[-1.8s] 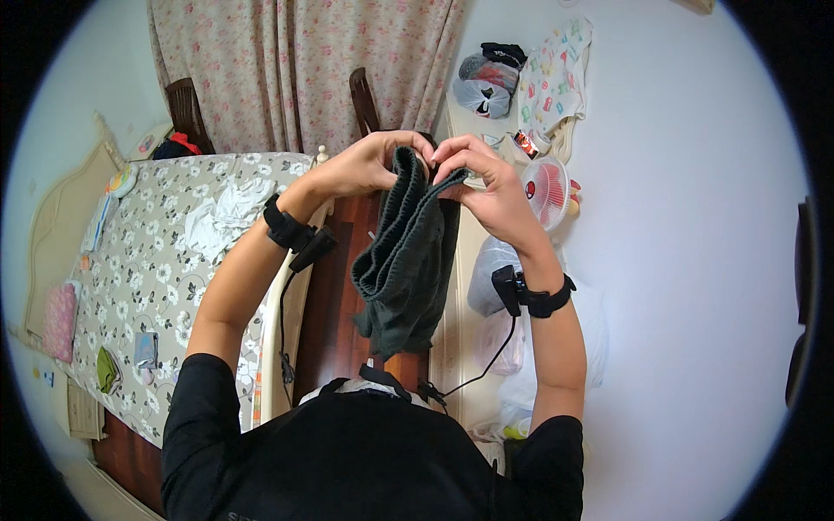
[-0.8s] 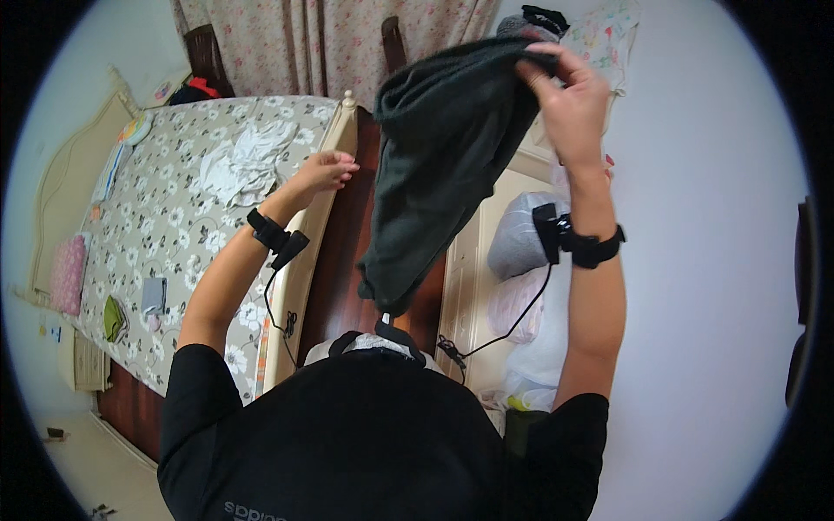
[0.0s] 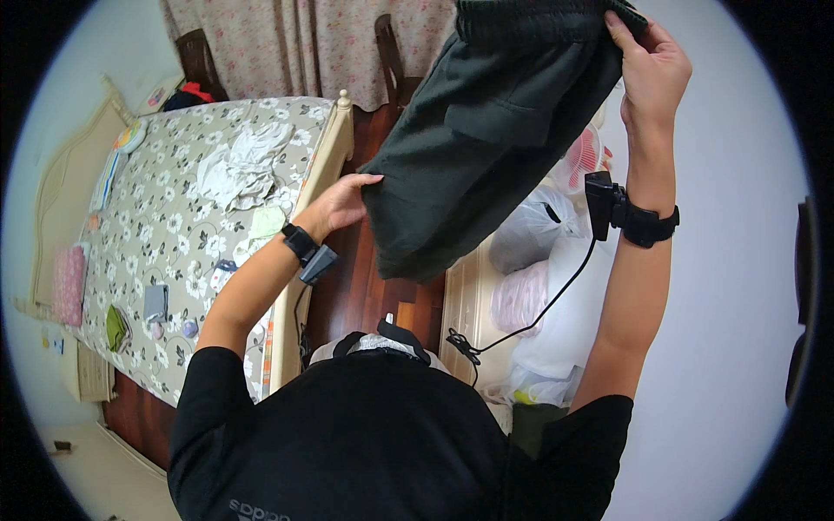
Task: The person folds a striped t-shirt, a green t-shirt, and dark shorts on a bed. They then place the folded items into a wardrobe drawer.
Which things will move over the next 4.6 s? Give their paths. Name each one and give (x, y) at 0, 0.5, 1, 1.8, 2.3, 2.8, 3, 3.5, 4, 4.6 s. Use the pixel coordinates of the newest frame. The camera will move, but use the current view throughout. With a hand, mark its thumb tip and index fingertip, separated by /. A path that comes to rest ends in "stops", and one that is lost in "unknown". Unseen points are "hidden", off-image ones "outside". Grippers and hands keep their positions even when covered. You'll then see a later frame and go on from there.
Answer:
dark green shorts: (482, 143) (494, 163) (407, 208) (388, 180) (420, 157) (454, 188) (456, 177) (401, 221) (417, 311) outside
left hand: (378, 178)/(395, 173) (348, 175)/(341, 166) (341, 100)/(365, 111) (298, 127)/(317, 128) (358, 68)/(362, 61) (411, 85)/(402, 91) (418, 80)/(421, 69) (371, 125)/(376, 95) (355, 250)/(353, 235) (491, 492)/(486, 483)
right hand: (614, 19)/(612, 9) (651, 99)/(650, 87) (467, 168)/(457, 161) (460, 154)/(440, 149) (538, 109)/(527, 109) (556, 147)/(553, 148) (567, 141)/(556, 146) (515, 210)/(519, 195) (491, 342)/(496, 328) outside

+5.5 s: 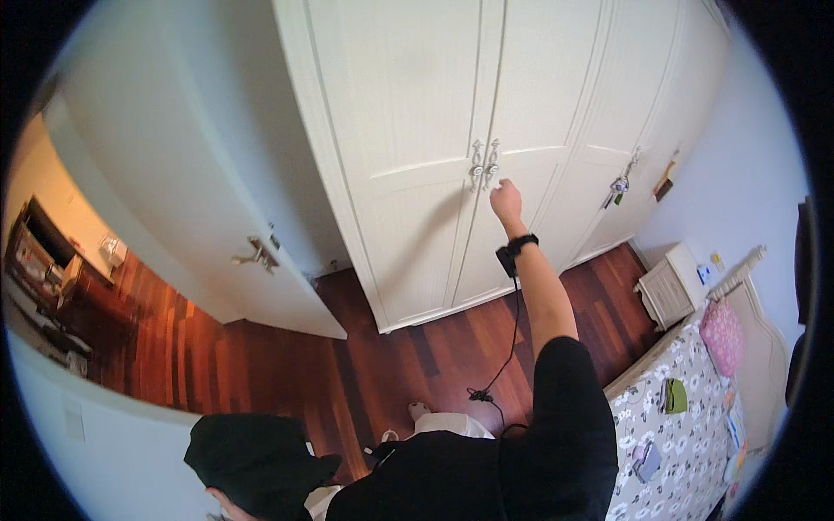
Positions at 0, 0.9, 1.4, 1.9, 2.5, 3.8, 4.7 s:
dark green shorts: (254, 462) (281, 298) (300, 283) (286, 368) (312, 506) (373, 444) (387, 476)
cream wardrobe door (right-hinged): (524, 156) (569, 192) (623, 185) stops
cream wardrobe door (left-hinged): (410, 156) (410, 156) (410, 156) (400, 209) (395, 240) (260, 231) (260, 231)
white-fronted wooden drawer: hidden (500, 210) (500, 210) hidden hidden (446, 251) (448, 259)
left hand: (210, 472)/(224, 453) (318, 234)/(337, 236) (243, 283)/(253, 274) (235, 370)/(248, 347) (276, 516)/(279, 490) (336, 519)/(326, 492) outside/(349, 520)
right hand: (496, 189)/(500, 185) (569, 231)/(570, 227) (620, 251)/(623, 250) (411, 275)/(408, 265) (401, 318)/(390, 300) (467, 254)/(465, 257) (486, 246)/(482, 250)

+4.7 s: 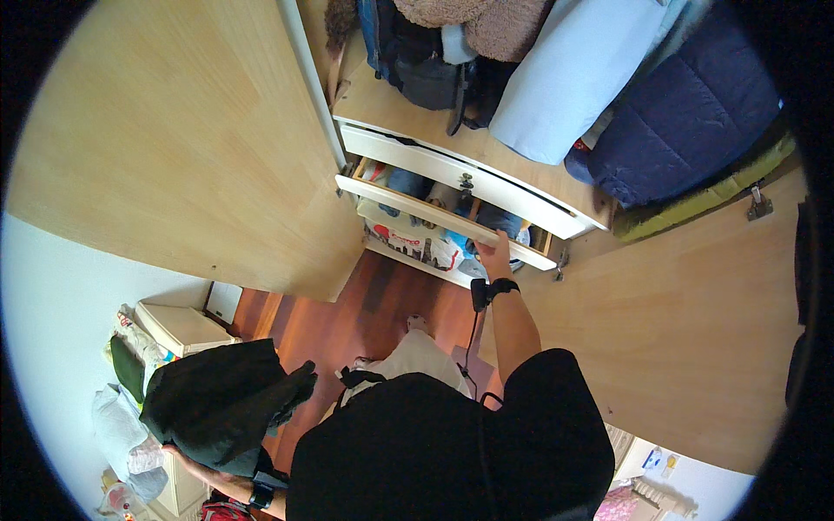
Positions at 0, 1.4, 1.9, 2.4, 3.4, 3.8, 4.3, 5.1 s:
dark green shorts: (222, 404) hidden hidden (229, 436) (242, 400) (240, 393) (206, 381) (329, 373)
cream wardrobe door (left-hinged): (176, 150) (176, 150) (156, 151) (157, 146) (200, 203) stops
white-fronted wooden drawer: (446, 218) (441, 214) (444, 214) (444, 214) (423, 267) (419, 287) (431, 316) (431, 316)
right hand: (499, 229)/(494, 229) (466, 231)/(478, 223) (246, 190)/(224, 204) (258, 203)/(258, 215) (430, 289)/(434, 275) (417, 319)/(423, 307) (349, 351)/(357, 307) (538, 436)/(376, 118)

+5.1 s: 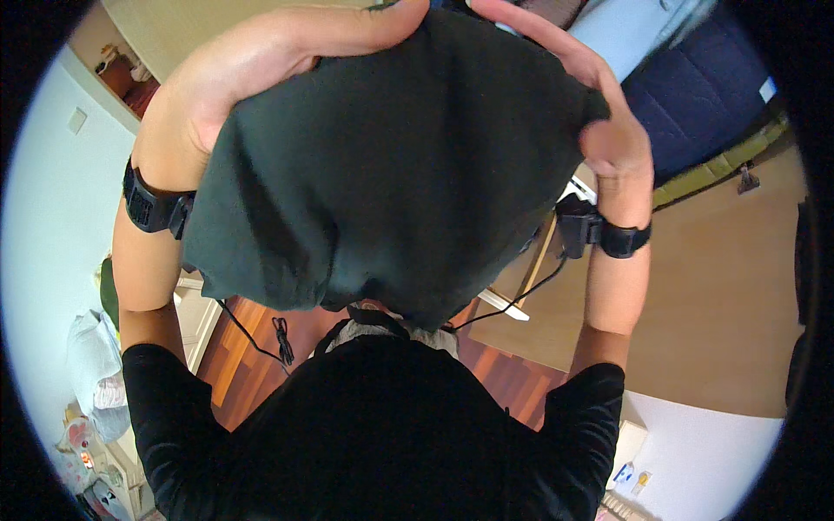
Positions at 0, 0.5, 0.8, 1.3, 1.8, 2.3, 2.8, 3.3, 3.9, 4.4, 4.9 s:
dark green shorts: (397, 169) (481, 133) (526, 117) (521, 97) (504, 118) (468, 127) (406, 131) (438, 139) (483, 144) (458, 173) (483, 185)
left hand: (360, 16)/(394, 42) (415, 106)/(427, 66) (438, 37)/(415, 41) (476, 5)/(482, 15) (471, 103)/(471, 101) (420, 107)/(422, 116) (340, 126)/(345, 137) (396, 145)/(398, 154) (446, 128)/(446, 133) (421, 168)/(414, 170) (457, 202)/(446, 197)
right hand: (599, 145)/(477, 7) (649, 66)/(626, 39) (672, 47)/(659, 15) (642, 46)/(631, 23) (602, 72)/(587, 51) (559, 57)/(535, 41) (459, 21)/(445, 17) (546, 64)/(517, 45) (579, 104)/(564, 84) (534, 134)/(521, 121) (542, 153)/(531, 138)

